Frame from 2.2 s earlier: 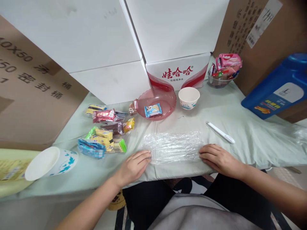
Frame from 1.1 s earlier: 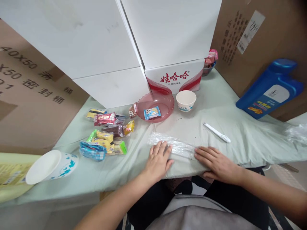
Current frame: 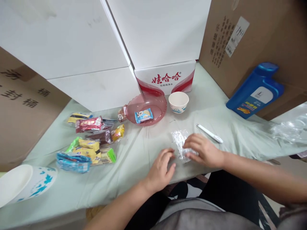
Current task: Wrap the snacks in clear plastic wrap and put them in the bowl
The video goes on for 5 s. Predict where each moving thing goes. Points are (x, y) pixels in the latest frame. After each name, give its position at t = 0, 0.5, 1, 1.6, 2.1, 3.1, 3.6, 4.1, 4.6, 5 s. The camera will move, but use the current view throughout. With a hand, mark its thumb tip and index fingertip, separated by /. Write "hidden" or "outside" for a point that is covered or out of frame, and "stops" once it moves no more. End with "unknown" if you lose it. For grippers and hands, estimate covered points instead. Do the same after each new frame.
clear plastic wrap sheet: (180, 144) (181, 145) (176, 138) (174, 138) hidden hidden hidden hidden hidden hidden
clear plastic wrap sheet: (122, 114) (122, 114) (122, 114) (122, 114) (122, 114) (152, 130) (169, 140) (172, 140) (172, 140) (170, 143)
red-brown snack packet: (122, 114) (122, 114) (122, 114) (122, 114) (122, 114) (112, 109) (169, 142) (172, 141) (172, 141) (169, 144)
white utility knife: (210, 134) (210, 134) (210, 134) (210, 134) (210, 134) (210, 134) (210, 134) (194, 133) (195, 132) (203, 135)
left hand: (173, 163)/(177, 158) (173, 148)/(178, 146) (168, 145)/(176, 142) (167, 141)/(171, 139) (170, 144)/(171, 141) (170, 145)/(172, 139) (157, 137)/(158, 134) (167, 144)/(167, 135) (167, 145)/(170, 135) (163, 141)/(168, 136)
right hand: (185, 153)/(182, 147) (190, 158)/(186, 158) (177, 131)/(179, 131) (182, 141)/(175, 141) (175, 106)/(175, 106) (117, 112)/(117, 109) (174, 137)/(174, 134) (197, 135)/(192, 131) (199, 133)/(194, 130) (174, 138)/(168, 137)

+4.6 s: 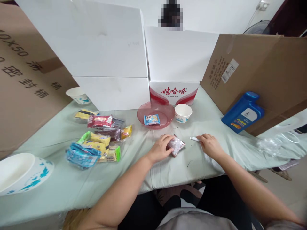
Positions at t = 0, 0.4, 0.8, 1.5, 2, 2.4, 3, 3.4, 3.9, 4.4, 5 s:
clear plastic wrap sheet: (176, 145) (174, 147) (170, 142) (170, 143) (174, 134) (172, 133) (168, 140) (174, 146) (172, 138) (167, 141) (166, 138)
red-brown snack packet: (176, 146) (174, 148) (171, 142) (175, 142) (179, 135) (174, 132) (174, 137) (180, 147) (177, 139) (173, 142) (169, 139)
white utility knife: (197, 139) (208, 136) stops
left hand: (172, 149)/(176, 139) (168, 145)/(174, 140) (164, 140)/(166, 142) (165, 137)/(162, 136) (155, 135)/(155, 133) (161, 138)/(163, 129) (163, 142)/(164, 142) (162, 139)/(164, 139) (156, 137)/(157, 137) (153, 137)/(154, 137) (152, 130)/(153, 132)
right hand: (199, 140)/(195, 138) (180, 142)/(175, 141) (174, 145)/(172, 139) (175, 147)/(176, 142) (191, 127)/(190, 126) (181, 137)/(182, 126) (179, 155)/(170, 144) (184, 145)/(183, 146) (188, 132)/(184, 132) (197, 124)/(196, 124) (189, 140)/(185, 144)

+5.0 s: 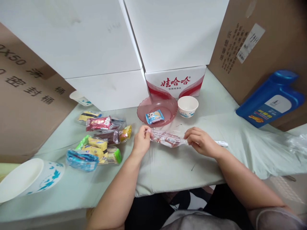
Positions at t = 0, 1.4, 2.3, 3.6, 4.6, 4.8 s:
clear plastic wrap sheet: (167, 138) (176, 158) (175, 161) (176, 162) (180, 154) (177, 163)
red-brown snack packet: (169, 140) (173, 139) (151, 120) stops
left hand: (151, 131)/(152, 132) (170, 147)/(170, 137) (166, 147)/(163, 135) (164, 142)/(162, 135) (151, 135)/(153, 135) (151, 134)/(153, 133)
right hand: (192, 141)/(188, 147) (180, 154)/(179, 140) (181, 153)/(182, 137) (181, 155)/(179, 139) (167, 202)/(156, 176) (166, 206)/(155, 200)

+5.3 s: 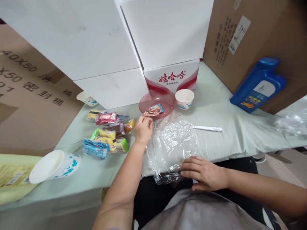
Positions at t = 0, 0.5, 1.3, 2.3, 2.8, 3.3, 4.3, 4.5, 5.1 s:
clear plastic wrap sheet: (174, 148) (175, 148) (171, 138) (170, 135) (170, 135) (177, 135) (178, 135) (178, 135) (178, 133)
left hand: (151, 123)/(153, 121) (163, 184)/(169, 174) (158, 135)/(158, 131) (143, 124)/(143, 123) (146, 122)/(147, 123) (165, 143)/(167, 130) (166, 148)/(168, 129) unknown
right hand: (192, 188)/(181, 175) (201, 169)/(192, 163) (185, 126)/(180, 126) (185, 124)/(180, 126) (185, 125)/(180, 126) (193, 115)/(190, 114) (188, 126)/(190, 125) (189, 126)/(189, 126) (183, 120)/(186, 121)

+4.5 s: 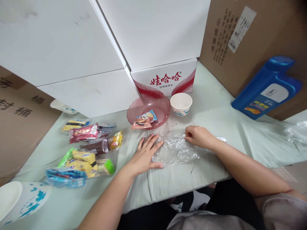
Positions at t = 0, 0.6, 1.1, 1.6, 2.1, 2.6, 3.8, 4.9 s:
clear plastic wrap sheet: (175, 149) (175, 149) (175, 149) (175, 149) (168, 146) (168, 136) (168, 142) (175, 149)
right hand: (188, 138)/(188, 138) (181, 134)/(184, 133) (182, 133)/(185, 130) (187, 135)/(184, 132) (186, 151)/(184, 153) unknown

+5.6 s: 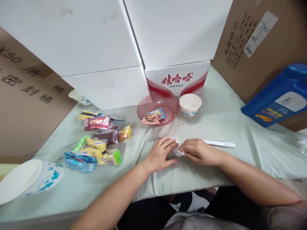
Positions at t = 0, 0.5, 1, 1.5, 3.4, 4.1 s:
white utility knife: (219, 144) (219, 144) (219, 144) (219, 144) (219, 144) (211, 142)
blue snack packet in plastic wrap: (81, 161) (81, 161) (81, 161) (81, 161) (88, 167) (180, 147)
left hand: (176, 158)/(177, 146) (162, 138)/(164, 136) (173, 149)/(175, 142) (171, 153)/(173, 145) (160, 136)/(162, 132) (171, 153)/(175, 143)
right hand: (183, 157)/(177, 154) (185, 158)/(177, 157) (177, 150)/(178, 151) (177, 146)/(179, 149) (97, 170)/(95, 161) (214, 143)/(210, 140)

